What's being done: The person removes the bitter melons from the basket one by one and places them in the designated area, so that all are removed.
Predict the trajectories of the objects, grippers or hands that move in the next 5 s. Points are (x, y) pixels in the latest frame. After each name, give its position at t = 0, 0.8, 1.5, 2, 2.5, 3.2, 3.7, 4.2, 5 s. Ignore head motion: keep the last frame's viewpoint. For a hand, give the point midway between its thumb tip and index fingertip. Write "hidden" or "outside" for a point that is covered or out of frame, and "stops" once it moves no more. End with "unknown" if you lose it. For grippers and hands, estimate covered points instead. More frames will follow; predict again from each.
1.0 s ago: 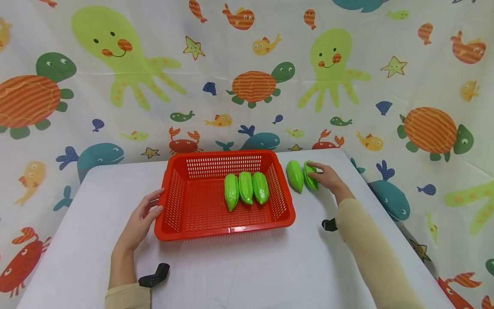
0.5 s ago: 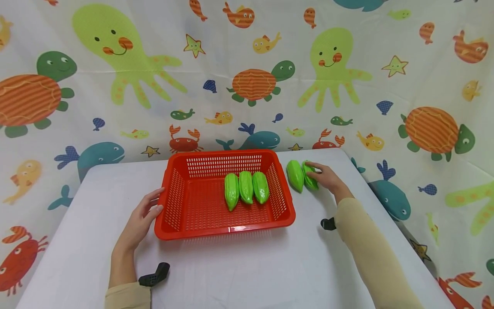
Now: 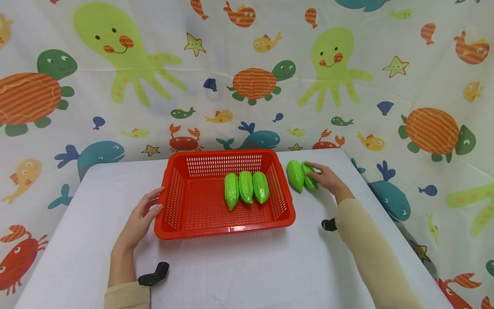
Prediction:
right hand: (302, 169) (309, 161) (299, 144) (280, 136) (266, 133) (246, 140) (236, 149) (230, 156) (223, 164)

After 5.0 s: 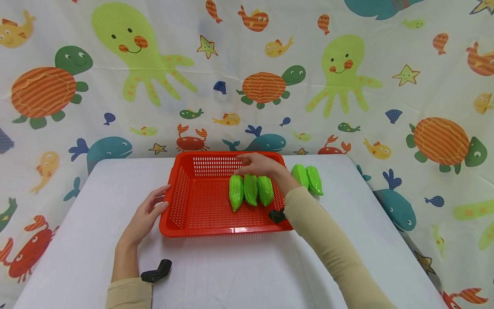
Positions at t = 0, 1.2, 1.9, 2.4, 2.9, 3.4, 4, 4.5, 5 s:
green bitter melon: (236, 192) (233, 193) (230, 193) (224, 193) (223, 193) (225, 193) (224, 189) (228, 175) (238, 162)
right hand: (230, 166) (223, 179) (220, 183) (215, 189) (211, 190) (211, 190) (209, 185) (214, 170) (227, 153)

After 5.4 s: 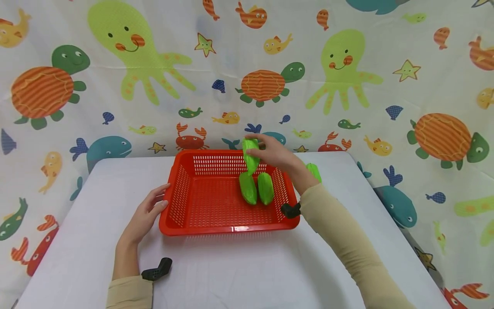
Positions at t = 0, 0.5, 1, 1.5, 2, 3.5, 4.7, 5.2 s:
green bitter melon: (251, 155) (286, 147) (316, 155) (329, 163) (332, 172) (326, 180) stops
right hand: (241, 144) (277, 135) (309, 144) (324, 154) (327, 163) (324, 171) (327, 150) (306, 140)

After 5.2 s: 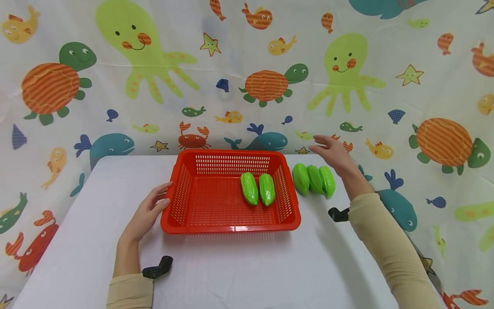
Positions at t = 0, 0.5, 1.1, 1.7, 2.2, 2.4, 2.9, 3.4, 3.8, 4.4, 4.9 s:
right hand: (308, 142) (292, 136) (278, 137) (266, 140) (258, 144) (256, 147) (249, 152) (246, 156) (244, 164) (245, 170) (243, 175)

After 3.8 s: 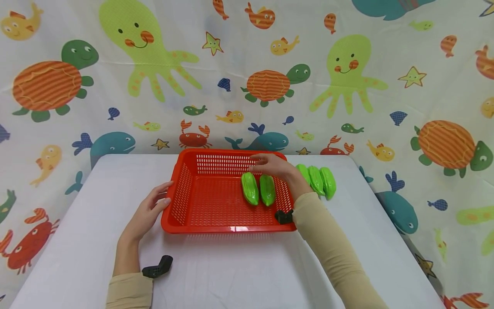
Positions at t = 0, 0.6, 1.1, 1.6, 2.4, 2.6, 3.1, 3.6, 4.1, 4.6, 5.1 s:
green bitter melon: (250, 188) (250, 188) (250, 189) (249, 189) (243, 189) (243, 187) (245, 187) (244, 187) (244, 184) (247, 178) (251, 170)
right hand: (245, 164) (245, 170) (243, 174) (239, 178) (234, 183) (232, 183) (231, 186) (231, 185) (230, 181) (233, 175) (238, 165)

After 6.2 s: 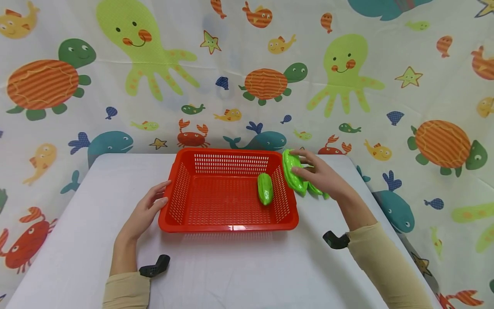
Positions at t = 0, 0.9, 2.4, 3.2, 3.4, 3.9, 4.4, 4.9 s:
green bitter melon: (293, 172) (312, 206) stops
right hand: (287, 162) (305, 199) (305, 203) (308, 202) (311, 199) (310, 187) (308, 158) (304, 143)

